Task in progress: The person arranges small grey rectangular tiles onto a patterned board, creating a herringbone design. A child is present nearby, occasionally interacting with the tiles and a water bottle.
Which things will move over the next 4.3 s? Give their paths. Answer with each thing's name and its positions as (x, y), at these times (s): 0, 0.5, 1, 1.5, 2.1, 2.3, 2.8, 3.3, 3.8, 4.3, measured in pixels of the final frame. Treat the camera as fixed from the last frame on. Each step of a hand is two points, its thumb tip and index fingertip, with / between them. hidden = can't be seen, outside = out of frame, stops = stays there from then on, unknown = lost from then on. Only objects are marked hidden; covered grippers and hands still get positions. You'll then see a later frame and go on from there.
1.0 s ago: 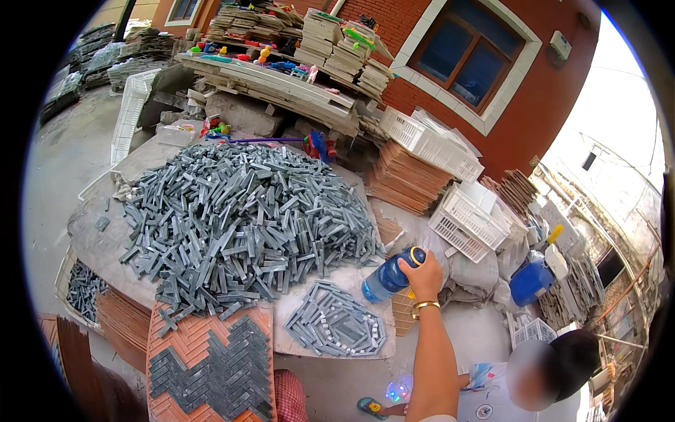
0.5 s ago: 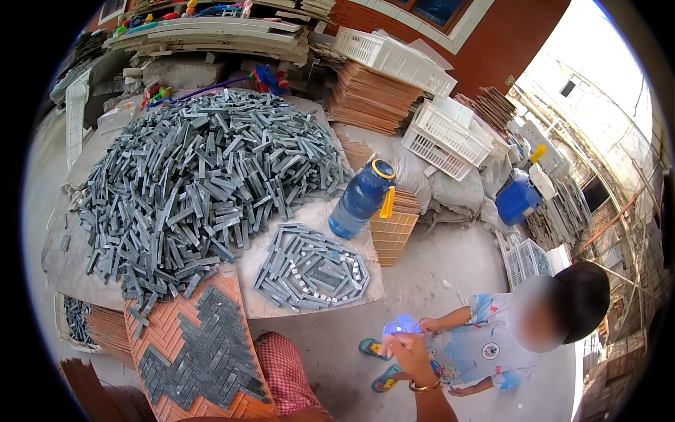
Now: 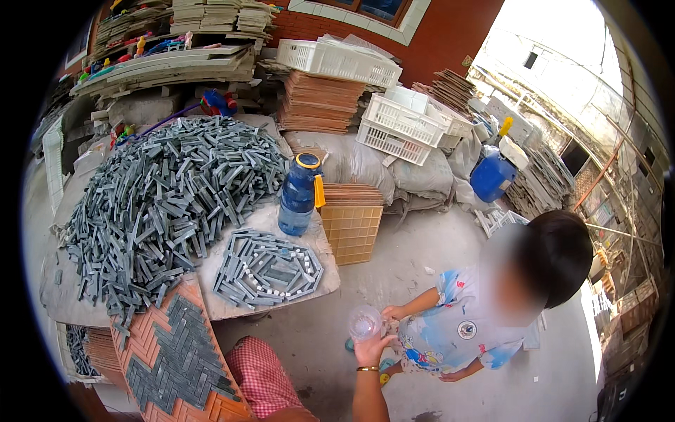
clear light-up plastic cup: (365, 324) (359, 332) (356, 372) (386, 395) (403, 397) (404, 397) (385, 394) (397, 369) (401, 359) (401, 353)
right hand: (396, 335)/(375, 315) (382, 336)/(362, 318) (387, 353)/(363, 333) (426, 371)/(401, 347) (454, 365)/(435, 339) (455, 364)/(436, 337) (434, 375)/(414, 350) (420, 362)/(401, 351) (418, 353)/(407, 343) (418, 347)/(406, 338)

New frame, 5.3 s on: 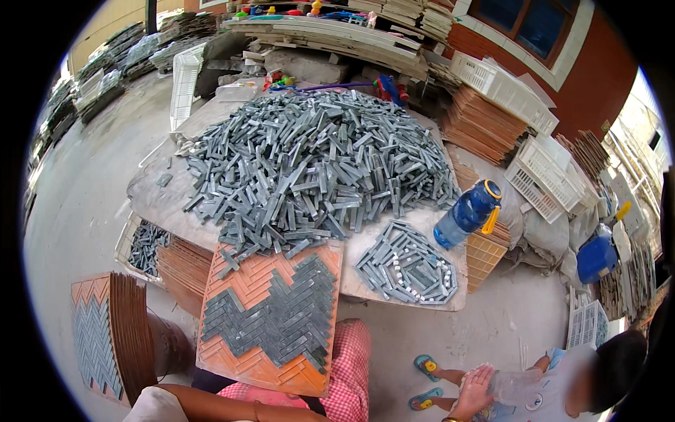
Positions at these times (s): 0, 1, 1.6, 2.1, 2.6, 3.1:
small grey rectangular tile: (225, 271) (225, 271) (225, 271) (231, 287) (187, 254) hidden
small grey rectangular tile: (231, 261) (231, 261) (231, 261) (245, 272) (245, 285) (233, 302)
left hand: outside (214, 308)/(221, 295) (214, 310)/(218, 296) (235, 296)/(229, 286) (184, 265)/(179, 259) (197, 290)/(194, 279)
right hand: (498, 379)/(491, 364) (365, 300)/(370, 294) (354, 320)/(363, 309) (263, 285)/(263, 273) (267, 299)/(261, 291) (261, 307)/(252, 295)

